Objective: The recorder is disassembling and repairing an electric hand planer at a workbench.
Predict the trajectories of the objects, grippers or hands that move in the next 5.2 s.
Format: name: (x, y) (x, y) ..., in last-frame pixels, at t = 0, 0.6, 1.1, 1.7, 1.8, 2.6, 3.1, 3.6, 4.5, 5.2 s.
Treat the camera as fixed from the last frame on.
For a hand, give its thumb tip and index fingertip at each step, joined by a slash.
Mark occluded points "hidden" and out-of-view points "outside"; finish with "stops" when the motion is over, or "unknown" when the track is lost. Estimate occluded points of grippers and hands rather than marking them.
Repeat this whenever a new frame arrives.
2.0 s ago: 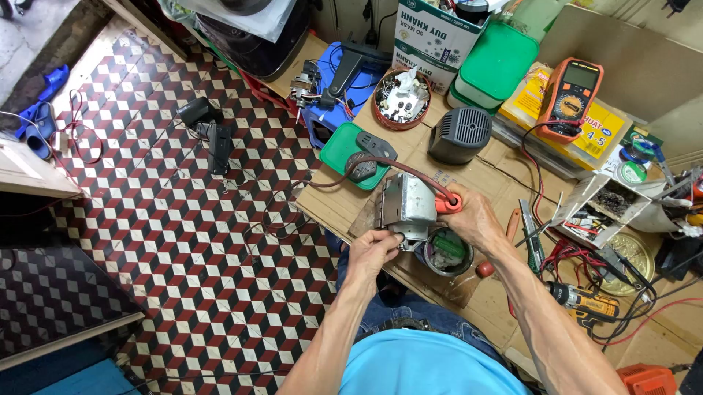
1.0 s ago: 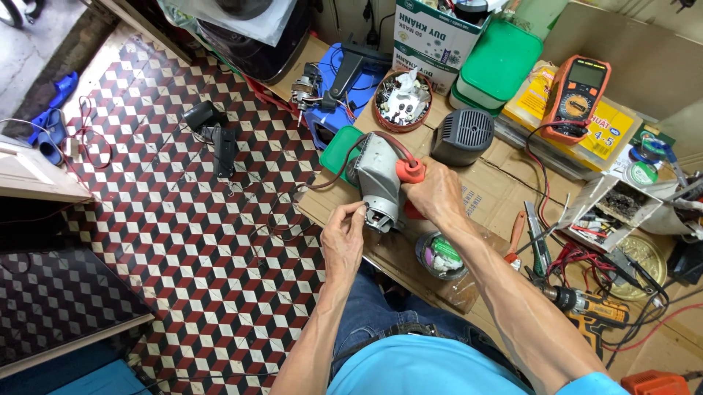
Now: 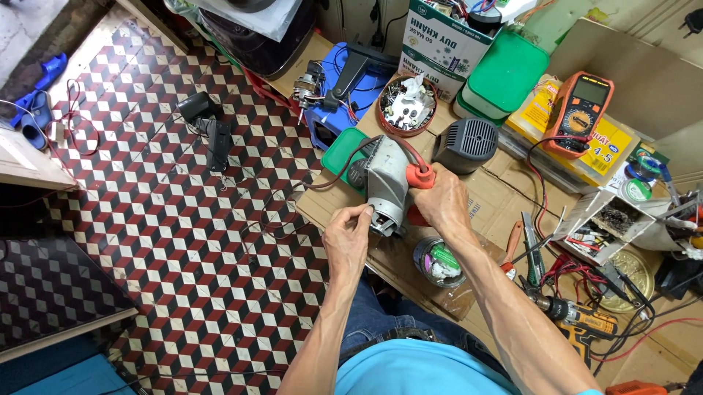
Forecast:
grey electric hand planer with red handle: (390, 184) (388, 183) (384, 188) (394, 188) (395, 187) (397, 188) (400, 187) (403, 186) (401, 194) (421, 202)
left hand: (370, 211)/(368, 209) (366, 212)/(366, 206) (365, 209)/(360, 208) (376, 215)/(374, 209) (375, 215)/(373, 207) (375, 211)/(371, 212) (378, 213)/(376, 205) (376, 215)/(378, 206) (395, 191)/(380, 157) (437, 203)/(448, 151)
right hand: (413, 189)/(422, 177) (412, 190)/(423, 185) (407, 193)/(418, 188) (418, 193)/(427, 184) (420, 191)/(428, 186) (420, 196)/(430, 189) (423, 192)/(431, 182) (424, 192)/(432, 182) (423, 194)/(423, 182) (471, 199)/(489, 171)

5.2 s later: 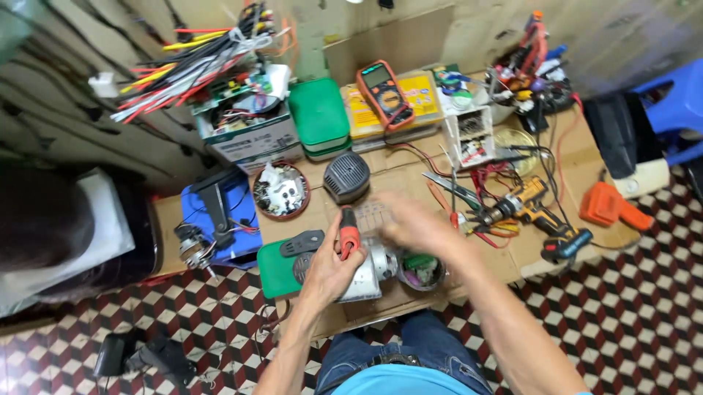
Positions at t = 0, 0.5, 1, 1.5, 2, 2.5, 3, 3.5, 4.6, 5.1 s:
long red-handled screwdriver: (454, 213) (459, 208) (485, 274) (447, 335) (444, 333) (446, 321) (431, 318) (435, 317) (440, 306) (441, 304)
left hand: (366, 256)/(337, 212) (360, 241)/(328, 211) (362, 243)/(326, 214) (367, 243)/(334, 212) (366, 239)/(333, 211) (368, 240)/(335, 211) (368, 242)/(336, 212) stops
right hand: (384, 226)/(374, 198) (447, 229)/(468, 227) (508, 304)/(512, 284) (459, 364)/(468, 346) (455, 363)/(462, 343) (457, 346)/(464, 325) (435, 352)/(438, 319) (437, 338)/(455, 333) (444, 336)/(464, 317) (460, 320)/(487, 313)

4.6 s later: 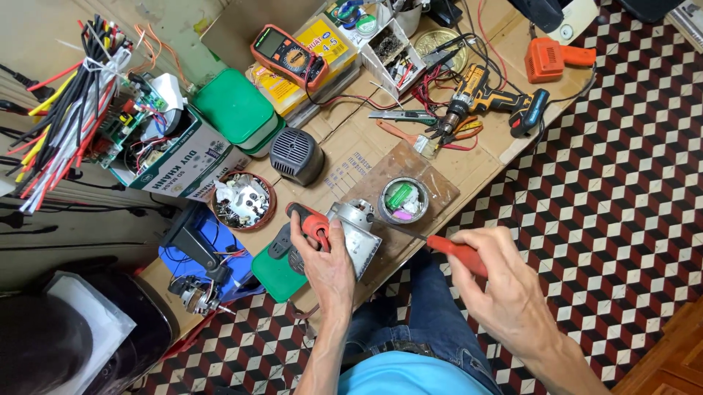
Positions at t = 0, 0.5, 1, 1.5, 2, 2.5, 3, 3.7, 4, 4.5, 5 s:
grey electric hand planer with red handle: (341, 234) (342, 235) (340, 236) (339, 235) (344, 234) (343, 235) (342, 236) (334, 236) (341, 235) (338, 251) (336, 262)
long red-handled screwdriver: (429, 240) (433, 237) (434, 240) (428, 240) (432, 240) (429, 245) (429, 248) (443, 239) (416, 146) (394, 163) (394, 163)
left hand: (335, 221)/(290, 213) (337, 224)/(297, 215) (336, 226)/(294, 216) (333, 225)/(293, 217) (338, 224)/(295, 216) (338, 225)/(296, 215) (337, 228)/(295, 218) (334, 229)/(292, 220) (341, 226)/(295, 223) (343, 247)/(284, 253) (363, 263)/(283, 261)
right hand: (448, 265)/(456, 237) (457, 242)/(478, 221) (465, 252)/(471, 234) (444, 268)/(454, 235) (451, 259)/(458, 242) (439, 266)/(436, 245) (438, 266)/(432, 241) (448, 256)/(446, 233) (426, 158)/(424, 144) (332, 189)/(335, 197) (312, 251)/(321, 238)

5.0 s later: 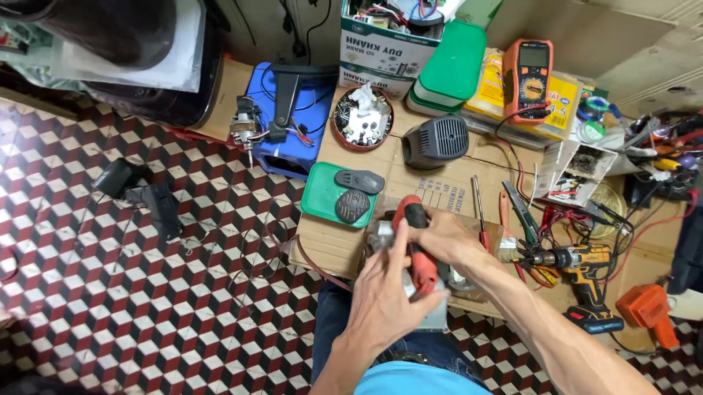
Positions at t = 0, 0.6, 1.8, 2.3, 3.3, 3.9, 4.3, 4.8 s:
grey electric hand planer with red handle: (412, 258) (413, 272) (392, 256) (403, 261) (439, 284) (459, 285) (466, 281) (466, 277)
long red-handled screwdriver: (482, 228) (482, 228) (482, 228) (482, 228) (486, 235) (596, 249) (553, 272) (530, 275)
left hand: (438, 289)/(396, 217) (393, 198)/(367, 193) (362, 239)/(353, 225) (412, 283)/(372, 219) (444, 308)/(402, 243) (464, 308)/(430, 244) (473, 305)/(438, 242) (470, 301)/(435, 237)
right hand: (402, 228)/(408, 222) (439, 299)/(447, 259) (433, 310)/(439, 280) (438, 315)/(447, 286) (505, 254)/(506, 249) (634, 268)/(648, 258) (613, 295)/(632, 273) (572, 285)/(602, 272)

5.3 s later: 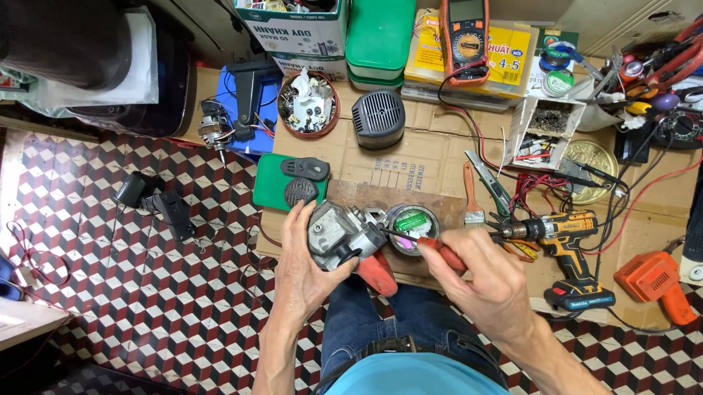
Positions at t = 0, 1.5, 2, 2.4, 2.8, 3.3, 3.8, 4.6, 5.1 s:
long red-handled screwdriver: (421, 241) (429, 238) (449, 217) (446, 223) (445, 225) (405, 239) (395, 256) hidden hidden
right hand: (425, 250)/(440, 241) (411, 283)/(413, 266) (447, 228)/(463, 220) (459, 232)/(473, 223) (456, 233)/(473, 224) (385, 264)/(415, 266) (420, 306)/(415, 295) (376, 260)/(374, 233) (363, 236)/(376, 224)

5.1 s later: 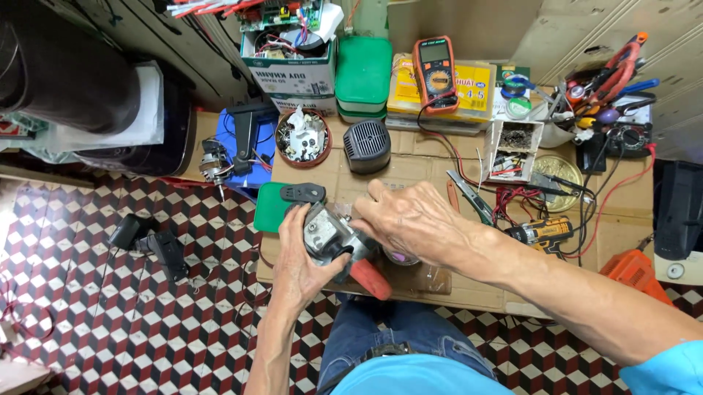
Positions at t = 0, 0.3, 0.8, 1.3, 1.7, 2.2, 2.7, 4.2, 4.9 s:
grey electric hand planer with red handle: (335, 238) (334, 240) (349, 240) (346, 239) (349, 240) (351, 243) (342, 252) (413, 219) (415, 226)
long red-handled screwdriver: hidden hidden (455, 178) (439, 228) (440, 226) (452, 191) (459, 213) stops
left hand: (347, 260)/(305, 204) (347, 263)/(306, 207) (353, 261)/(309, 206) (361, 238)/(307, 207) (357, 236)/(308, 205) (354, 242)/(311, 207) (344, 263)/(301, 212) (418, 236)/(394, 225) (413, 260)/(393, 247)
right hand: (364, 228)/(376, 216) (358, 233)/(366, 216) (480, 173)/(474, 174) (461, 235)/(464, 216) (462, 229)/(467, 209) (473, 185)/(478, 182) (361, 251)/(354, 205) (465, 187)/(454, 193) (472, 187)/(453, 188)

